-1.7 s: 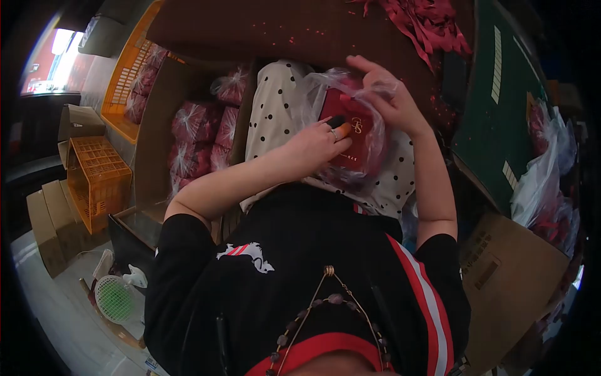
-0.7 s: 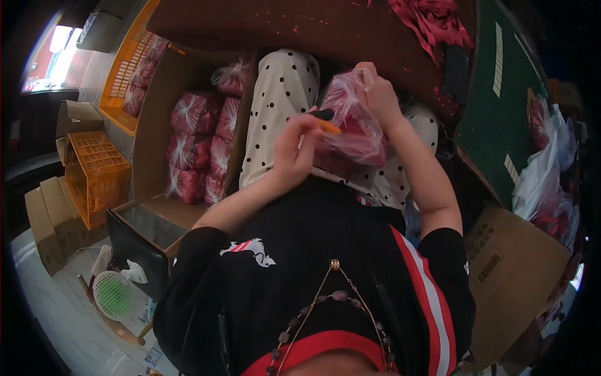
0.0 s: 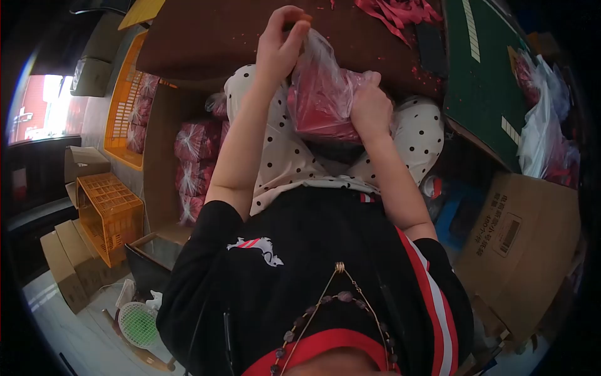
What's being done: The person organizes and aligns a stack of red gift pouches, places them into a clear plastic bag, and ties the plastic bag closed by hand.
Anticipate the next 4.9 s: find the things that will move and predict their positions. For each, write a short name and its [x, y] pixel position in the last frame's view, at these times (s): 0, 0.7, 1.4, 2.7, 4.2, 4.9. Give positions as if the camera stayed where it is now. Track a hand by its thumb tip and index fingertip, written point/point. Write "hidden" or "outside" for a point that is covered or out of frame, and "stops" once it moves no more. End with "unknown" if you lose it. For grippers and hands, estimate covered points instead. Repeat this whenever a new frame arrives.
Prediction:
clear plastic bag of red gift pouches: [327, 103] [335, 100] [340, 95] [345, 95] stops
left hand: [305, 27]/[293, 10] [323, 89]/[313, 70] [322, 91]/[324, 72] [298, 61]/[296, 57] [334, 53]/[337, 59] [333, 72]/[337, 75]
right hand: [361, 87]/[369, 82] [355, 79]/[357, 67] [336, 93]/[334, 78] [370, 70]/[370, 66] [389, 63]/[376, 63] [382, 60]/[372, 56]

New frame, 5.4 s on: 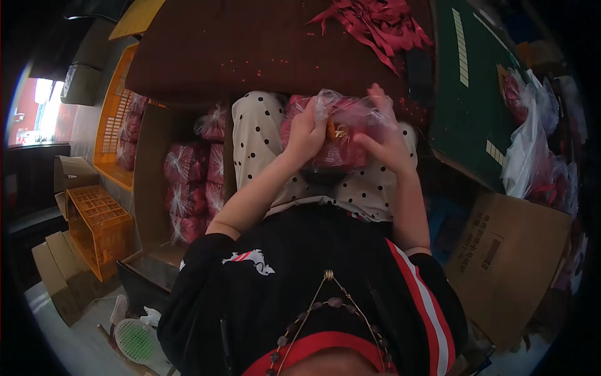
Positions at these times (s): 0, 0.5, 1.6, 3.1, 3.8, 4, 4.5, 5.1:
left hand: [326, 109]/[328, 106] [296, 97]/[311, 102] [328, 119]/[336, 123] [337, 123]/[339, 126] [334, 118]/[336, 115] [333, 124]/[323, 118] [335, 133]/[324, 127] [330, 121]/[330, 109]
right hand: [357, 137]/[373, 93] [352, 104]/[343, 105] [349, 98]/[343, 97] [357, 119]/[347, 110] [345, 122]/[350, 118] [336, 151]/[340, 145] [342, 107]/[333, 100] [346, 123]/[339, 118]

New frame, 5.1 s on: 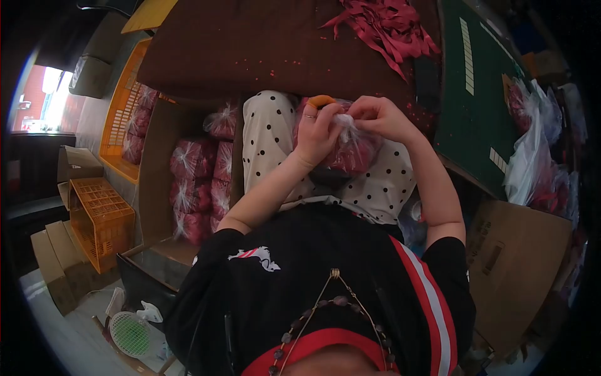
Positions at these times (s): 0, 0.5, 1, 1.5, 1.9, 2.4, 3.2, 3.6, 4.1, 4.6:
left hand: [339, 122]/[341, 110] [340, 126]/[340, 117] [339, 126]/[340, 118] [341, 126]/[340, 116] [332, 121]/[333, 116] [319, 152]/[313, 151] [314, 155]/[311, 154] [336, 130]/[335, 138] [346, 135]/[348, 122] [344, 127]/[347, 124]
right hand: [355, 124]/[349, 119] [357, 116]/[353, 111] [355, 122]/[349, 111] [355, 121]/[347, 108] [355, 110]/[354, 106] [359, 111]/[360, 112] [351, 104]/[365, 110] [355, 99]/[370, 107] [359, 114]/[372, 118] [361, 120]/[342, 98]

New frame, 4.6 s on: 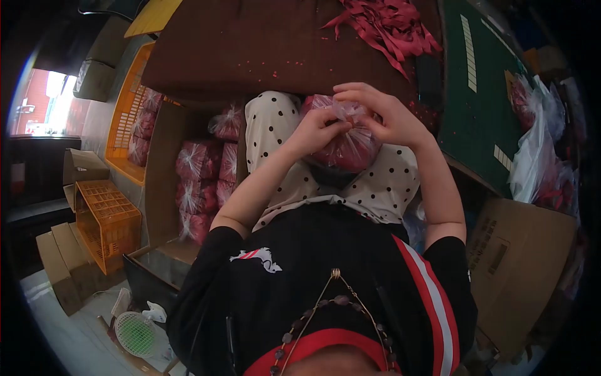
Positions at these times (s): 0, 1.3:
right hand: [363, 119]/[343, 98] [358, 112]/[352, 107]

